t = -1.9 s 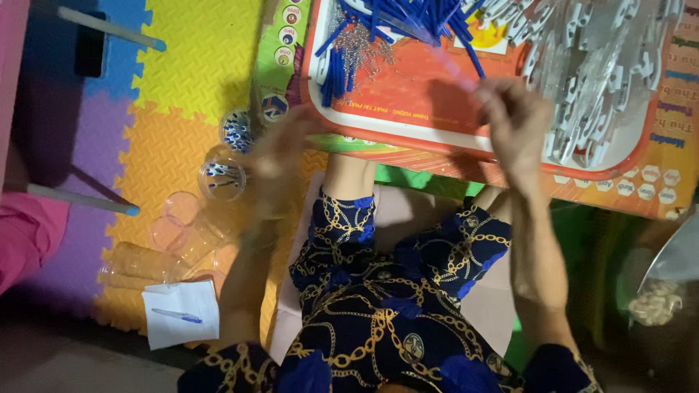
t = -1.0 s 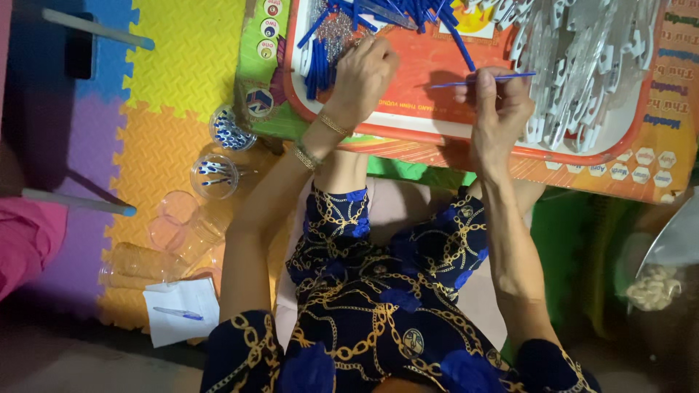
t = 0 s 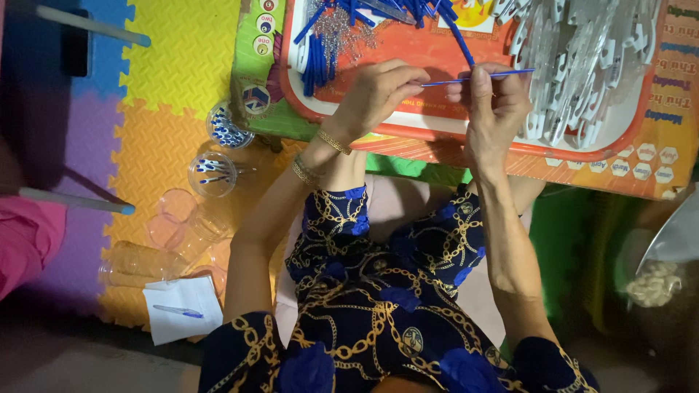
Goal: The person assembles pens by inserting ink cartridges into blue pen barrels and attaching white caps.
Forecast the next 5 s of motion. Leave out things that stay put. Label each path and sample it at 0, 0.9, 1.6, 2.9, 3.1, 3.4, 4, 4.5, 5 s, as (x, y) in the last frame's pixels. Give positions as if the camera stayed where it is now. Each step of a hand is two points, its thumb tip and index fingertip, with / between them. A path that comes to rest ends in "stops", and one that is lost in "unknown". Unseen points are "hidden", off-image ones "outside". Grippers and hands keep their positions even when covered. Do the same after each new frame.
thin blue ink cartridge: (477, 77) (415, 46) (411, 50) (402, 26) hidden hidden hidden hidden hidden
clear pen barrel with white clip: hidden hidden hidden (423, 61) (429, 54) (416, 72) (284, 80) (291, 107) (313, 97)
left hand: (422, 88)/(428, 76) (419, 81)/(415, 73) (419, 83)/(417, 78) (415, 46)/(419, 38) (431, 53)/(432, 22) (430, 79)/(430, 31) (286, 76)/(283, 40) (296, 106)/(288, 72) (314, 95)/(321, 70)

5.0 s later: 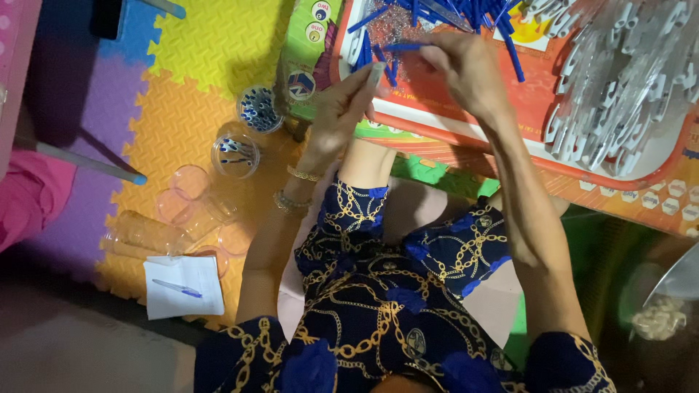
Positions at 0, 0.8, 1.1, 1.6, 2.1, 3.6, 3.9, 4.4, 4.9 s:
clear pen barrel with white clip: (369, 87) (446, 111) (449, 114) (457, 123) (463, 136) (219, 76) (214, 162) (197, 161) (218, 157)
short blue plastic pen tube: (404, 47) (493, 87) (496, 93) (504, 102) (512, 108) hidden hidden hidden hidden
left hand: (372, 85)/(382, 61) (451, 113)/(467, 85) (454, 118)/(475, 90) (464, 127)/(484, 101) (465, 136)/(484, 111) (215, 60)/(177, 31) (197, 145)/(191, 128) (192, 146)/(183, 163) (213, 148)/(206, 150)
right hand: (422, 50)/(413, 44) (528, 70)/(519, 77) (530, 81)/(527, 79) (530, 87)/(527, 83) (535, 94)/(527, 82) (550, 108)/(546, 92) (498, 111)/(487, 111) (449, 77)/(446, 75) (413, 78)/(414, 79)

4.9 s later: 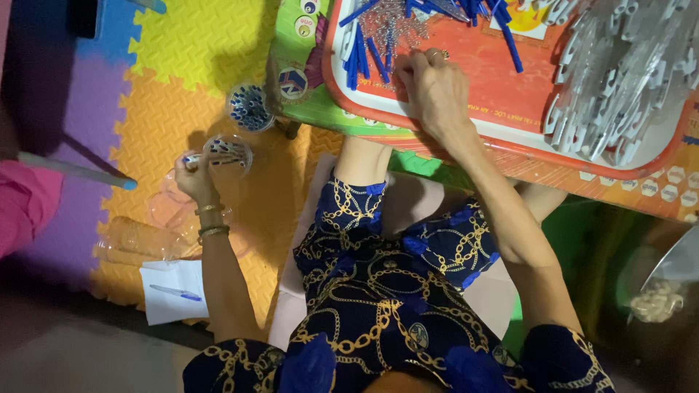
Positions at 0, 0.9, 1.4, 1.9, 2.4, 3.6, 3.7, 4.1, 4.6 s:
thin blue ink cartridge: hidden hidden hidden (537, 54) (506, 62) (418, 2) (421, 2) (438, 3) hidden
clear pen barrel with white clip: hidden hidden hidden hidden hidden (473, 76) (474, 76) (475, 73) (451, 51)
short blue plastic pen tube: hidden hidden hidden hidden hidden (424, 71) (424, 71) (424, 71) (456, 68)
small metal spring: (398, 72) (450, 83) (442, 58) (463, 72) (461, 78) hidden hidden hidden hidden
left hand: (202, 150)/(194, 152) (446, 81)/(439, 82) (440, 64)/(444, 53) (460, 77)/(470, 61) (467, 84)/(476, 67) (437, 35)/(438, 33) (438, 32)/(434, 28) (446, 21)/(444, 9) (461, 26)/(464, 5)
right hand: (405, 70)/(407, 71) (447, 95)/(448, 94) outside (586, 41)/(581, 42) (544, 46)/(538, 48) (506, 116)/(505, 105) (505, 117)/(504, 108) (501, 117)/(501, 106) (452, 102)/(450, 89)

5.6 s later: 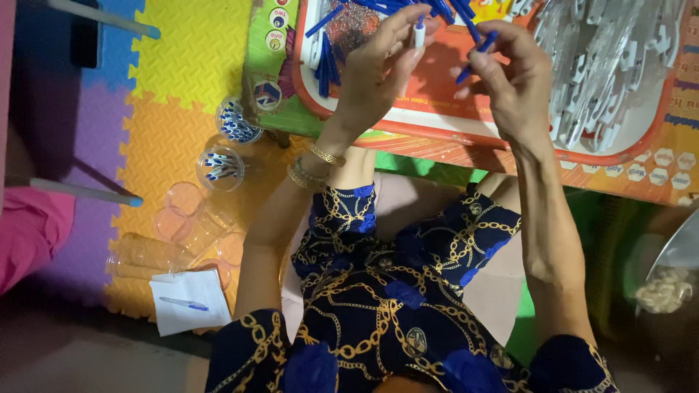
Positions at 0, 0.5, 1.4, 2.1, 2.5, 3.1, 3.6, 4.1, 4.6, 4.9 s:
clear pen barrel with white clip: (418, 42) (428, 63) (437, 75) (440, 76) (434, 83) (457, 86) (455, 95) (446, 103) stops
short blue plastic pen tube: (476, 58) (494, 52) (463, 31) (493, 35) (547, 24) (534, 49) (517, 68) (499, 77) (490, 82) hidden
left hand: (416, 49)/(423, 12) (440, 58)/(449, 17) (443, 75)/(449, 34) (440, 80)/(453, 47) (434, 86)/(454, 57) (453, 87)/(480, 62) (456, 95)/(483, 70) (448, 104)/(473, 81) stops
right hand: (473, 55)/(477, 29) (498, 43)/(523, 12) (487, 2)/outside outside/(532, 12) outside outside/(597, 28) (541, 36)/(558, 42) (522, 51)/(540, 48) (498, 63)/(515, 60) (486, 68)/(496, 67)

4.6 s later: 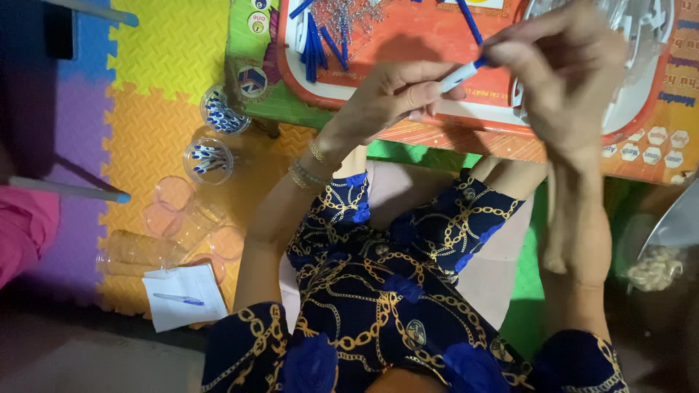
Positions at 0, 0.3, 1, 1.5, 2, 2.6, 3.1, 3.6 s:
clear pen barrel with white clip: (439, 87) (435, 90) (428, 101) (423, 101) (432, 102) (238, 126) (339, 151) (333, 161)
left hand: (441, 89)/(465, 69) (442, 85)/(467, 67) (441, 84)/(465, 69) (435, 82)/(457, 79) (441, 83)/(466, 62) (242, 117)/(216, 67) (349, 140)/(363, 114) (348, 155)/(357, 138)
right hand: (490, 43)/(508, 39) (478, 48)/(488, 47) (473, 45)/(489, 46) (465, 58)/(465, 58) (481, 44)/(481, 41) (491, 53)/(487, 43) (365, 114)/(356, 103) (352, 117)/(342, 103)

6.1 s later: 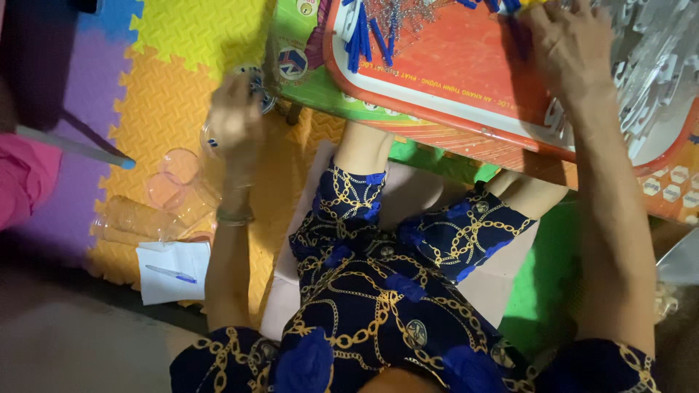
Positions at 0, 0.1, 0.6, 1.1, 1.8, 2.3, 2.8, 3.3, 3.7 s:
thin blue ink cartridge: hidden hidden hidden hidden (478, 61) (457, 70) (451, 67) (525, 70) (545, 92)
small metal spring: hidden hidden hidden hidden hidden hidden (420, 19) (435, 20) (471, 62)
left hand: (254, 93)/(250, 72) (292, 87)/(297, 68) (370, 50)/(380, 58) (383, 54)/(390, 54) (399, 44)/(408, 42) (407, 8)/(411, 11) (414, 21)/(409, 21) (429, 24)/(431, 3) (462, 59)/(463, 47)

